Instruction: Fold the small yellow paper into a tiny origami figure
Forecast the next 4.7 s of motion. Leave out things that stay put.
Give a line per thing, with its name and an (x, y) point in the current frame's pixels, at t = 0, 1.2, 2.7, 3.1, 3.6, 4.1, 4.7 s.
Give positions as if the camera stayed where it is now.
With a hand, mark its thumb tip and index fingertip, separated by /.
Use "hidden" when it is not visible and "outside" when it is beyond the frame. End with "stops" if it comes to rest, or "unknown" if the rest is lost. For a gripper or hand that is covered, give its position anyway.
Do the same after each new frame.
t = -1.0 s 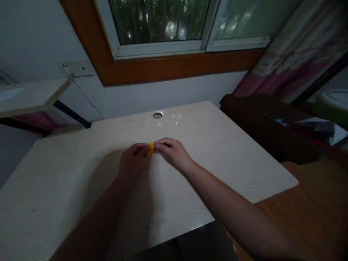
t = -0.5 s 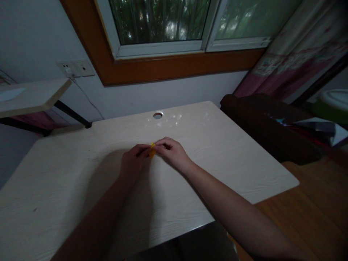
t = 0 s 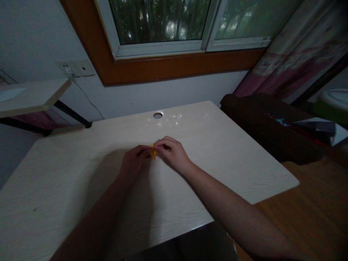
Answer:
left hand: (150, 150)/(152, 149) (153, 151)/(152, 151) (152, 151)/(148, 144) (150, 150)/(149, 148) (145, 147)/(143, 146) (147, 147)/(145, 145) (153, 152)/(153, 153)

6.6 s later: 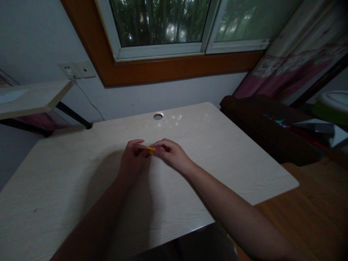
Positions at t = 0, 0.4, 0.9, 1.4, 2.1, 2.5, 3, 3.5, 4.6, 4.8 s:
small yellow folded paper: (152, 150) (153, 151) (153, 151) (154, 151) (154, 150) (154, 150) (154, 152) (155, 154) stops
left hand: (148, 149)/(142, 142) (149, 150)/(149, 148) (152, 153)/(151, 150) (152, 152)/(152, 150) (147, 147)/(147, 148) (150, 149)/(146, 143) (150, 149)/(148, 147) (151, 150)/(148, 148) stops

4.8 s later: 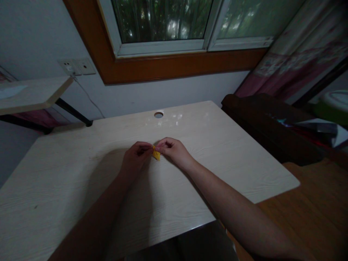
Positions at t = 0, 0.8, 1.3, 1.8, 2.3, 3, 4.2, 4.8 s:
small yellow folded paper: (156, 154) (157, 155) (158, 157) (155, 148) (159, 150) (159, 148) stops

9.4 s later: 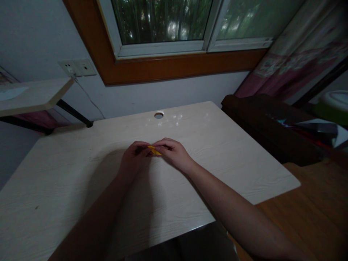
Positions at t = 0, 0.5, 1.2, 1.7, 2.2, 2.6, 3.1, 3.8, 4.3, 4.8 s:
right hand: (157, 148)/(152, 146) (157, 149)/(150, 147) (158, 150)/(149, 146) (158, 151)/(149, 146) (157, 151)/(149, 148) (154, 150)/(152, 146) (153, 150)/(154, 146) (156, 147)/(158, 143) (156, 148)/(158, 143) (159, 144)/(160, 141)

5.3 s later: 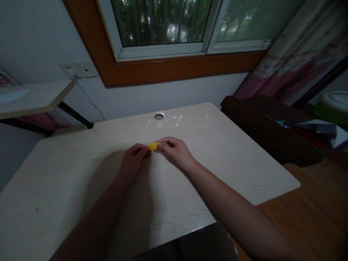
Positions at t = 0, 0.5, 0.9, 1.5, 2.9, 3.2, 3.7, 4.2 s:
small yellow folded paper: (153, 146) (153, 153) (157, 156) (160, 157) (157, 150) stops
left hand: (148, 148)/(149, 150) (152, 150)/(153, 153) (154, 152)/(156, 156) (158, 157)/(154, 150) (154, 153)/(151, 149) stops
right hand: (158, 145)/(157, 144) (158, 149)/(155, 147) (158, 150)/(159, 141) (155, 152)/(160, 147) (157, 153)/(153, 149) (158, 153)/(154, 150) stops

